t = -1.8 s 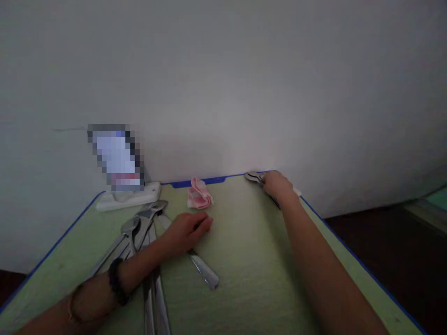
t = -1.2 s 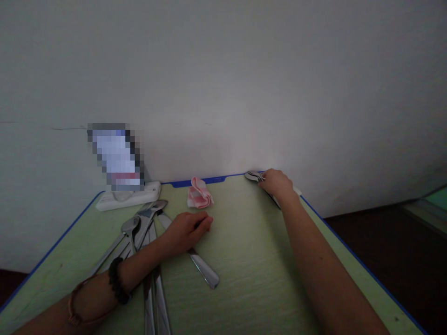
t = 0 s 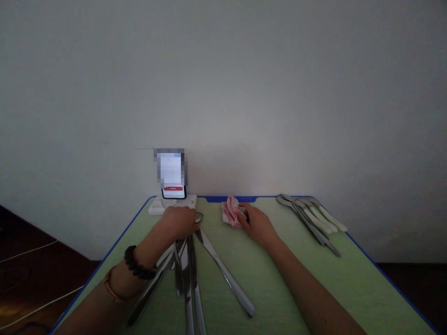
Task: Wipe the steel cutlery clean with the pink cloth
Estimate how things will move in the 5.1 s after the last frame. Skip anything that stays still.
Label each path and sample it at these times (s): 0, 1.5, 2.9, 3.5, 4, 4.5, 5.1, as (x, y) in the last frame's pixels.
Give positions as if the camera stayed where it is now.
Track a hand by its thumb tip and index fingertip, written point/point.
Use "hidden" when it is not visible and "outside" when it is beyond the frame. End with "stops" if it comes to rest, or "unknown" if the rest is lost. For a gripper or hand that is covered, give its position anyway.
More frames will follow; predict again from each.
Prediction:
pink and white cloth: (232, 212) (251, 200) (248, 207) (248, 207) (246, 220) (256, 208) (254, 205)
small steel spoon: (191, 224) (224, 226) (230, 217) (236, 222) (239, 222) (242, 223) (242, 218)
left hand: (197, 223)/(192, 222) (230, 222)/(225, 236) (233, 218)/(233, 226) (238, 223)/(239, 236) (241, 232)/(241, 244) (238, 229)/(240, 237) (238, 226)/(239, 235)
right hand: (238, 213)/(238, 206) (254, 208)/(247, 201) (256, 212)/(249, 198) (259, 200)/(251, 203) (245, 220)/(241, 213) (263, 197)/(258, 207) (255, 205)/(249, 202)

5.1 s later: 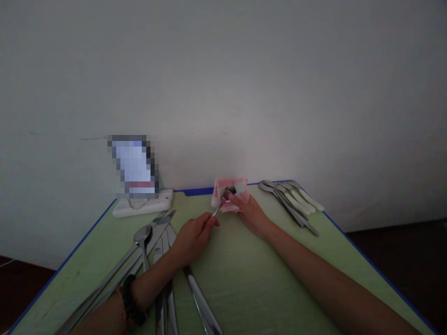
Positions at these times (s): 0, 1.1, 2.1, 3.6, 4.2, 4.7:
pink and white cloth: (230, 194) (227, 197) (228, 200) (229, 201) (222, 206) (213, 206)
small steel spoon: (219, 208) (218, 213) (221, 216) hidden (201, 195) (192, 191)
right hand: (232, 192)/(227, 191) (231, 193)/(230, 192) (232, 191)/(231, 199) (235, 190)/(232, 195) (227, 200)/(226, 205) (227, 211)/(222, 201)

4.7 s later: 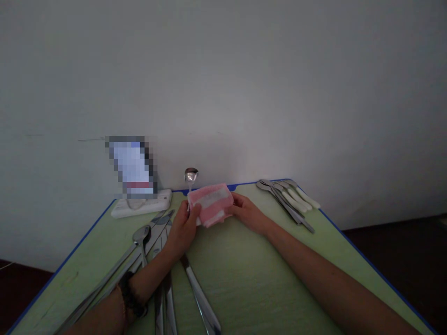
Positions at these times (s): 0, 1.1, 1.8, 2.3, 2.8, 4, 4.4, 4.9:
pink and white cloth: (211, 205) (211, 198) (214, 202) (216, 206) (223, 195) (232, 210) stops
small steel spoon: (190, 191) (191, 191) (194, 191) (195, 190) (200, 194) (219, 214) (217, 216) (218, 218)
left hand: (200, 202)/(201, 205) (201, 204)/(199, 210) (202, 207)/(200, 210) (205, 210)/(200, 209) (204, 208)/(203, 214) (214, 222)/(217, 232) stops
right hand: (225, 210)/(220, 200) (226, 209)/(224, 197) (230, 203)/(225, 193) (231, 194)/(223, 194) (231, 192)/(230, 188) (226, 202)/(225, 199) (225, 204)/(223, 195) (225, 194)/(220, 203)

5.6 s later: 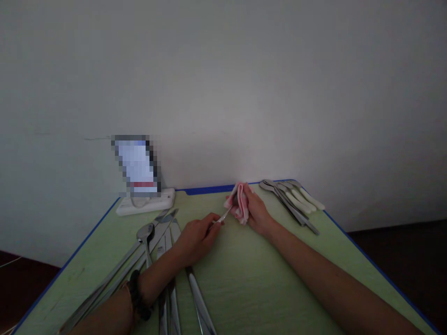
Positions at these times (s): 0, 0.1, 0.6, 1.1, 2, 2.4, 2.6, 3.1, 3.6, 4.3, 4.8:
pink and white cloth: (238, 202) (238, 202) (236, 202) (232, 210) (237, 206) (237, 206) (232, 208) (231, 201) stops
small steel spoon: (225, 214) (225, 213) (224, 207) (226, 204) (230, 208) (229, 210) (226, 211) (222, 204) (221, 205) (215, 202) (215, 203)
left hand: (219, 222)/(222, 225) (219, 222)/(221, 225) (217, 217)/(220, 217) (216, 214)/(218, 214) (218, 215)/(221, 223) (218, 217)/(221, 226) (218, 218)/(220, 228) (215, 211)/(217, 221) (215, 213)/(218, 220) (214, 214)/(217, 217) (213, 215)/(216, 217)
right hand: (241, 182)/(234, 191) (240, 183)/(234, 194) (241, 182)/(235, 191) (235, 205)/(230, 196) (245, 181)/(238, 188) (243, 188)/(238, 189) (240, 206)/(235, 191) (243, 198)/(238, 188) (238, 190)/(230, 192) (235, 204)/(229, 193) (235, 203)/(228, 192)

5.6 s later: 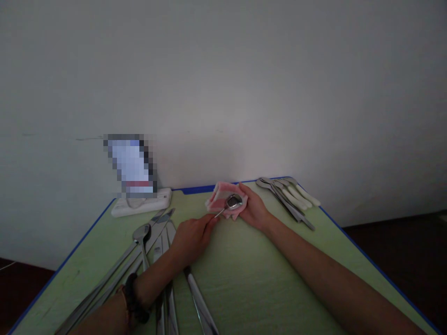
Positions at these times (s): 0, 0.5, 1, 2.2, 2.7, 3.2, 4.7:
pink and white cloth: (226, 200) (230, 195) (227, 200) (228, 203) (230, 205) hidden (235, 194)
small steel spoon: (221, 211) (215, 202) (219, 207) (220, 205) (222, 209) (216, 199) (219, 202)
left hand: (214, 218)/(216, 219) (208, 211)/(213, 214) (211, 217)/(212, 220) (211, 213)/(215, 219) (213, 214)/(211, 223) (210, 209)/(210, 217) (212, 213)/(215, 222)
right hand: (237, 182)/(223, 191) (243, 180)/(230, 183) (237, 183)/(224, 187) (243, 180)/(224, 187) (237, 183)/(222, 191) unknown

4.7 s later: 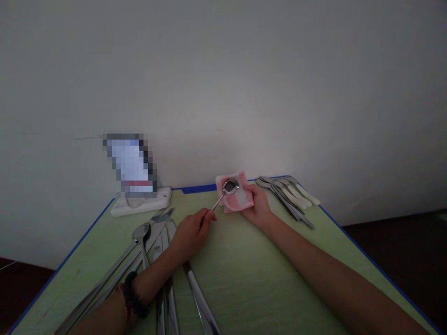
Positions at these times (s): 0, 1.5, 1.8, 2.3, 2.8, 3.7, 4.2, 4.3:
small steel spoon: (219, 201) (212, 194) (212, 195) (214, 212) (214, 207) stops
left hand: (212, 212)/(214, 221) (206, 206)/(209, 213) (207, 207)/(210, 214) (212, 216)/(214, 221) (210, 211)/(214, 218) (212, 215)/(215, 223) stops
right hand: (242, 186)/(236, 182) (244, 184)/(240, 183) (233, 187)/(231, 182) (227, 190)/(225, 191) (230, 195)/(228, 194) (230, 187)/(227, 193) (230, 194)/(226, 189) (230, 194)/(227, 190)

